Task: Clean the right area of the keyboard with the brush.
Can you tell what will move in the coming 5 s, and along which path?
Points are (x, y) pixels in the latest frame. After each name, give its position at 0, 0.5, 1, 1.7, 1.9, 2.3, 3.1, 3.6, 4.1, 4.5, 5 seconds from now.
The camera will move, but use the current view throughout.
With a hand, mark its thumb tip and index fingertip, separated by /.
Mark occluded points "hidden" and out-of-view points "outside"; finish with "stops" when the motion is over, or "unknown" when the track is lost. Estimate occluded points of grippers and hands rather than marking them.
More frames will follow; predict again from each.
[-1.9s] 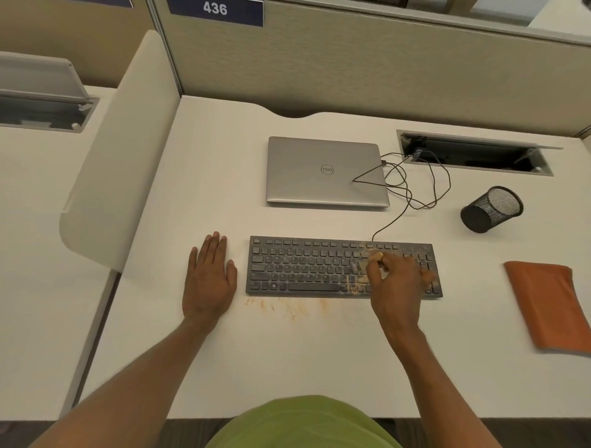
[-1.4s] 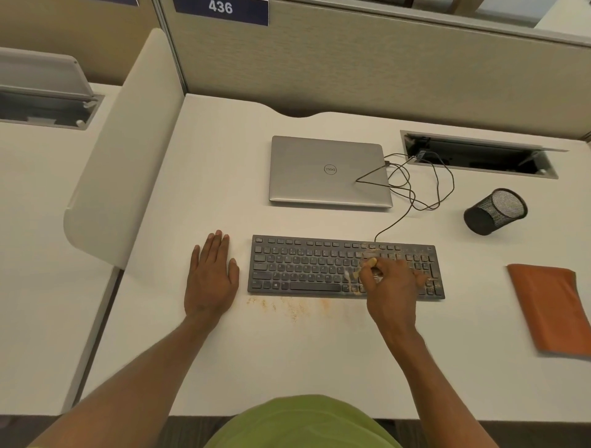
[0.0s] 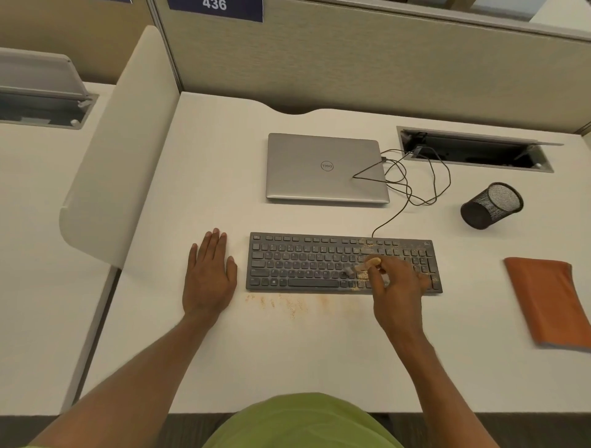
small wooden-handled brush: (364, 267) (361, 270) (361, 278) (390, 275) (369, 268) (381, 263) (374, 253) (374, 257) (371, 246) (377, 239) (375, 228)
right hand: (372, 265)/(365, 267) (369, 273)/(359, 271) (371, 281)/(362, 277) (402, 282)/(389, 279) (378, 266)/(372, 264) (386, 266)/(380, 267) (380, 252)/(372, 259) (384, 247)/(376, 261) (380, 235)/(373, 247) (385, 233)/(375, 243) (388, 224)/(379, 226)

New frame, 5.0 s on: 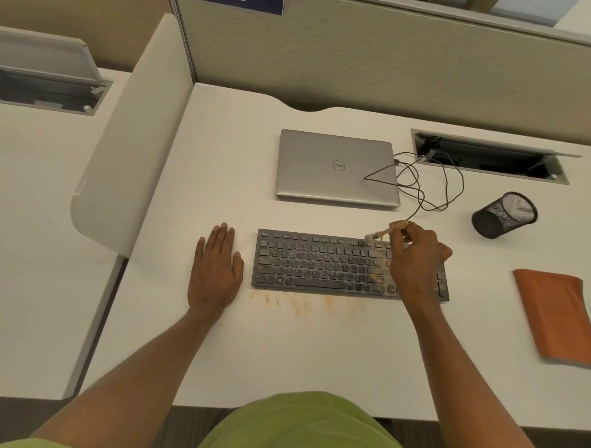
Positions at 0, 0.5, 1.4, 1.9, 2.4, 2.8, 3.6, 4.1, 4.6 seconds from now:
small wooden-handled brush: (386, 232) (390, 227) (383, 233) (391, 241) (390, 245) (388, 252) (391, 248) (391, 247) (392, 242)
right hand: (399, 228)/(390, 230) (408, 220)/(399, 230) (397, 227)/(387, 230) (405, 232)/(395, 243) (405, 236)/(393, 249) (403, 240)/(392, 252) (399, 244)/(390, 250) (406, 240)/(395, 246) (409, 235)/(398, 241)

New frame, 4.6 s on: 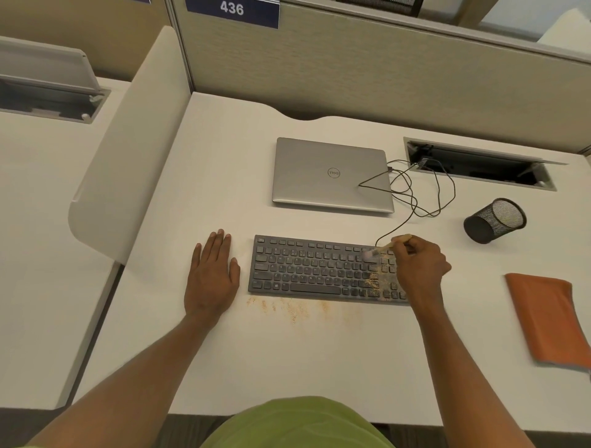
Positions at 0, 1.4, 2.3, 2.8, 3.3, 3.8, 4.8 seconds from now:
small wooden-handled brush: (386, 248) (392, 260) (386, 268) (380, 270) (361, 272) (378, 275) (387, 278)
right hand: (403, 241)/(392, 246) (407, 256)/(396, 266) (403, 261)/(392, 273) (392, 266)/(384, 271) (367, 268)/(359, 267) (391, 269)/(384, 272) (400, 278)/(391, 279)

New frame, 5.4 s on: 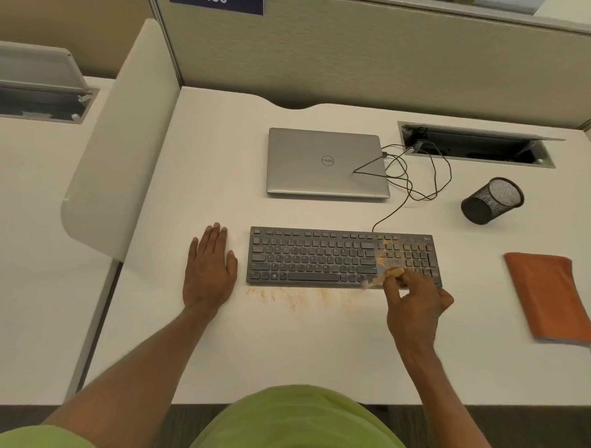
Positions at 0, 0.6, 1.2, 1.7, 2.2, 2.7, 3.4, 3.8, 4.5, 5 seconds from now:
small wooden-handled brush: (383, 278) (375, 278) (368, 269) (364, 275) (384, 271) (382, 273) (391, 263) (389, 258) (391, 248) (399, 238)
right hand: (395, 274)/(387, 281) (384, 277)/(378, 278) (378, 271)/(374, 269) (374, 271)/(369, 273) (394, 268)/(384, 273) (393, 270)/(386, 269) (400, 261)/(395, 260) (400, 252)/(395, 254) (406, 243)/(397, 249) (414, 233)/(403, 240)

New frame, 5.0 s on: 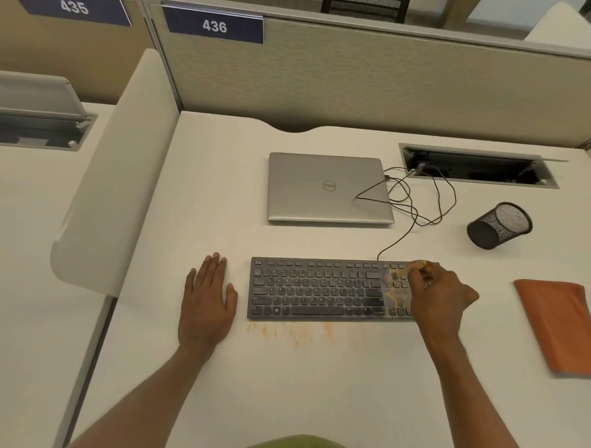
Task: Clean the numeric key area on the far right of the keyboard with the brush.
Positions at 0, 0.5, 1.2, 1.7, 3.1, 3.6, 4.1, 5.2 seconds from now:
small wooden-handled brush: (406, 271) (399, 265) (404, 261) (406, 266) (404, 265) (399, 273) (409, 266) (410, 253)
right hand: (422, 266)/(411, 273) (417, 259)/(406, 265) (419, 256)/(409, 261) (423, 260)/(412, 266) (419, 259)/(408, 261) (416, 264)/(404, 275) (425, 259)/(414, 266) (427, 246)/(418, 249)

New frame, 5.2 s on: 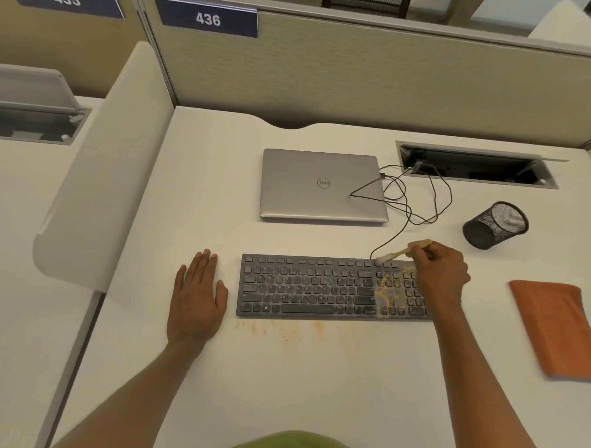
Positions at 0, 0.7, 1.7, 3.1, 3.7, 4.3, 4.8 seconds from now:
small wooden-handled brush: (403, 252) (419, 250) (405, 263) (427, 256) (444, 264) (426, 253) (421, 256)
right hand: (420, 245)/(411, 247) (437, 250)/(423, 250) (419, 257)/(408, 264) (444, 250)/(434, 251) (461, 256)/(452, 264) (441, 246)/(432, 251) (436, 248)/(428, 253)

